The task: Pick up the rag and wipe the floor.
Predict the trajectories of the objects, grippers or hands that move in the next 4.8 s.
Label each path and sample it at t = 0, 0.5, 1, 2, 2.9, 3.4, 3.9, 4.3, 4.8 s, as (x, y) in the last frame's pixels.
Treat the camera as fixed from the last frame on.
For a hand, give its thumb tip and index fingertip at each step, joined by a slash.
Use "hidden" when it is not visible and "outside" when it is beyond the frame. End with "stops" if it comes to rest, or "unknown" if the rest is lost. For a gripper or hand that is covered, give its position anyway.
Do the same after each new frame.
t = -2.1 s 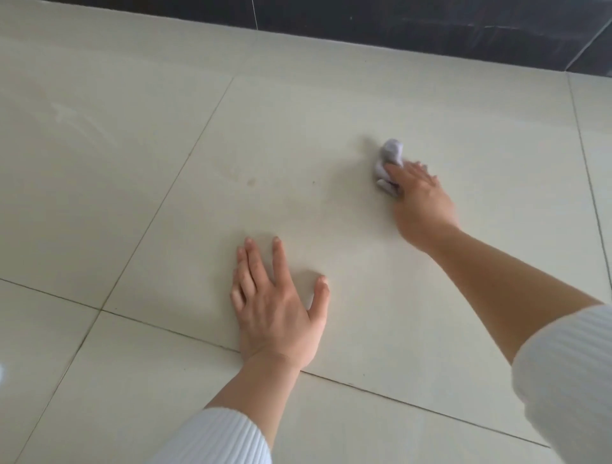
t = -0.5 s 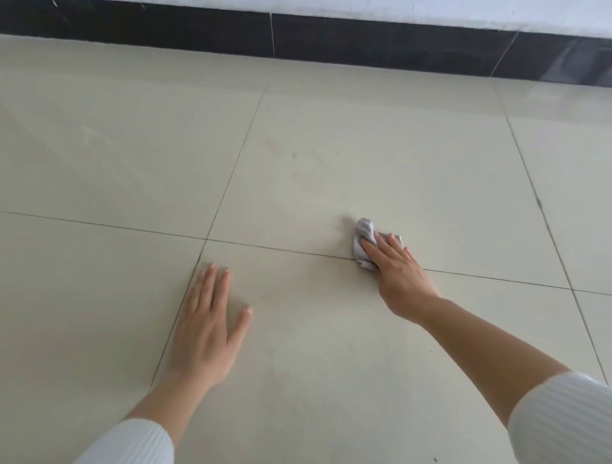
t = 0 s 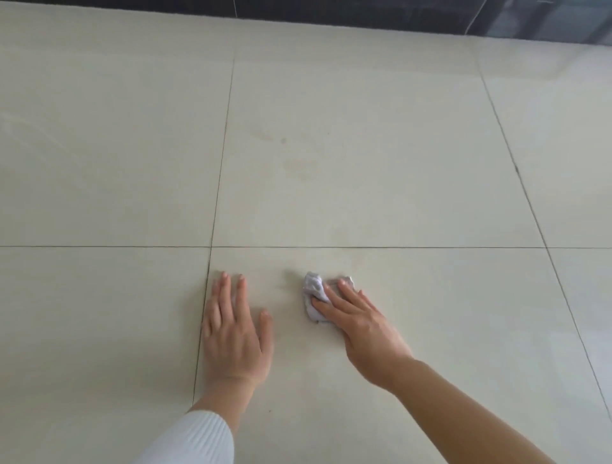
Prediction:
small pale lilac-grey rag: (324, 298) (373, 299) (313, 358) (417, 325) (380, 277) (250, 283) (221, 241) (291, 233) (335, 166)
left hand: (261, 311)/(239, 281) (265, 308)/(242, 275) (252, 358)/(236, 320) (205, 410)/(198, 359) (175, 373)/(166, 328) (179, 346)/(155, 301) (183, 340)/(157, 302) (188, 268)/(165, 235) (211, 204)/(186, 182)
right hand: (349, 321)/(312, 295) (408, 323)/(365, 284) (339, 380)/(304, 352) (422, 351)/(410, 311) (372, 305)/(376, 267) (273, 303)/(246, 273) (226, 261)/(207, 240) (306, 256)/(282, 225) (341, 191)/(331, 156)

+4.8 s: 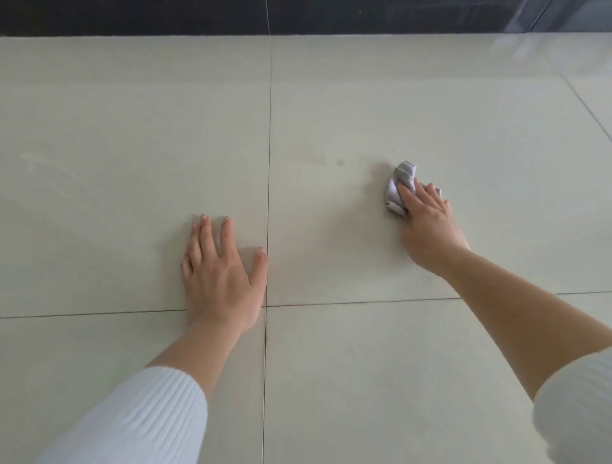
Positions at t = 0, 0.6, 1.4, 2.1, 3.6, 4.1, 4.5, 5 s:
small pale lilac-grey rag: (406, 190) (334, 172) (264, 210) outside outside (154, 305) (191, 265) (53, 368)
left hand: (258, 249)/(225, 221) (258, 249)/(225, 222) (259, 253)/(225, 221) outside/(149, 417) outside/(20, 458) outside/(21, 442) (3, 424)/outside outside
right hand: (418, 222)/(399, 178) (349, 193)/(329, 164) (284, 232)/(250, 212) outside outside (171, 338)/(140, 289) (219, 298)/(180, 258) (95, 361)/(47, 376)

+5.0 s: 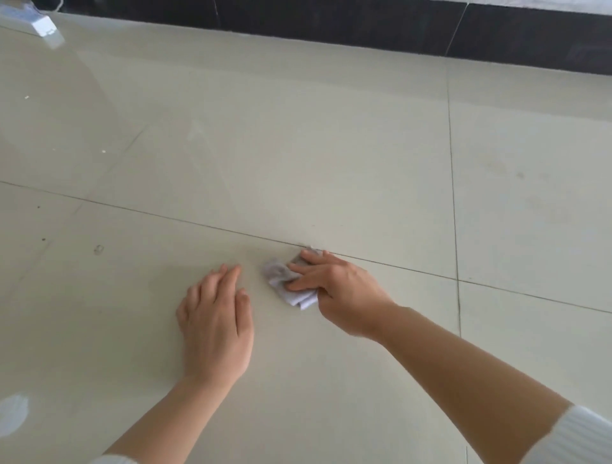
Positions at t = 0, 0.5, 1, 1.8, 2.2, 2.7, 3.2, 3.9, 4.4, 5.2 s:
small pale lilac-grey rag: (295, 279) (424, 174) (339, 132) (301, 167) (334, 247) (291, 370) (313, 199) (215, 229) (276, 380) (144, 388)
left hand: (239, 291)/(234, 269) (302, 218)/(284, 194) (306, 221)/(286, 197) (300, 219)/(284, 196) (285, 230)/(279, 198) (231, 321)/(193, 281) (209, 256)/(184, 223) (190, 253)/(187, 227) (197, 259)/(188, 231) outside/(85, 409)
right hand: (327, 283)/(287, 284) (438, 200)/(415, 168) (347, 145)/(333, 143) (321, 177)/(291, 166) (351, 265)/(319, 245) (317, 379)/(269, 362) (325, 219)/(307, 188) (233, 246)/(205, 228) (314, 437)/(261, 393) (164, 412)/(120, 375)

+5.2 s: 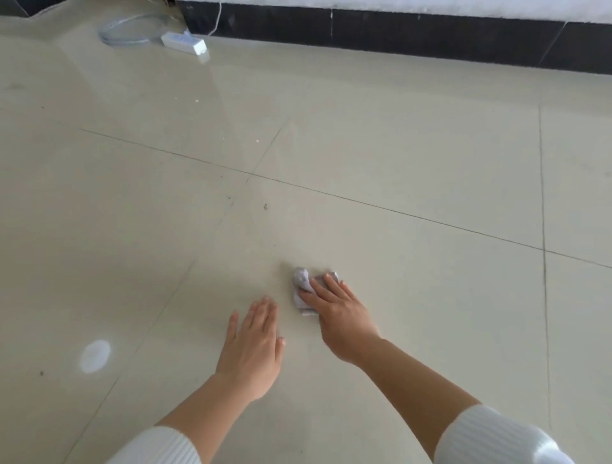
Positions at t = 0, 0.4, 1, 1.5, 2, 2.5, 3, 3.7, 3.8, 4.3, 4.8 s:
small pale lilac-grey rag: (313, 291) (370, 313) (413, 374) (403, 365) (402, 342) (364, 298) hidden hidden hidden hidden outside
left hand: (281, 329)/(272, 301) (292, 336)/(286, 299) (376, 345)/(371, 334) (392, 351)/(369, 343) (376, 337)/(370, 322) (284, 297)/(281, 273) unknown
right hand: (325, 308)/(298, 281) (387, 345)/(359, 310) (451, 355)/(431, 331) (406, 363)/(427, 365) (414, 353)/(424, 327) (369, 313)/(372, 295) unknown

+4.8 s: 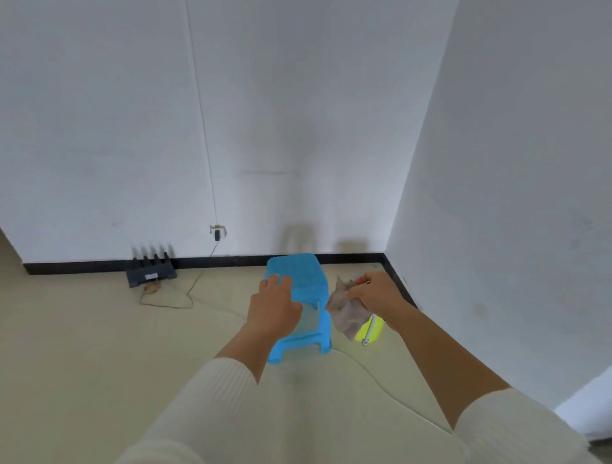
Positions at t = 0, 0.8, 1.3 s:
small pale lilac-grey rag: (349, 308) (306, 247) (295, 269)
left hand: (294, 300)/(290, 278) (284, 249)/(281, 245) (286, 278)/(279, 269)
right hand: (349, 293)/(351, 290) (308, 245)/(310, 245) (303, 270)/(303, 268)

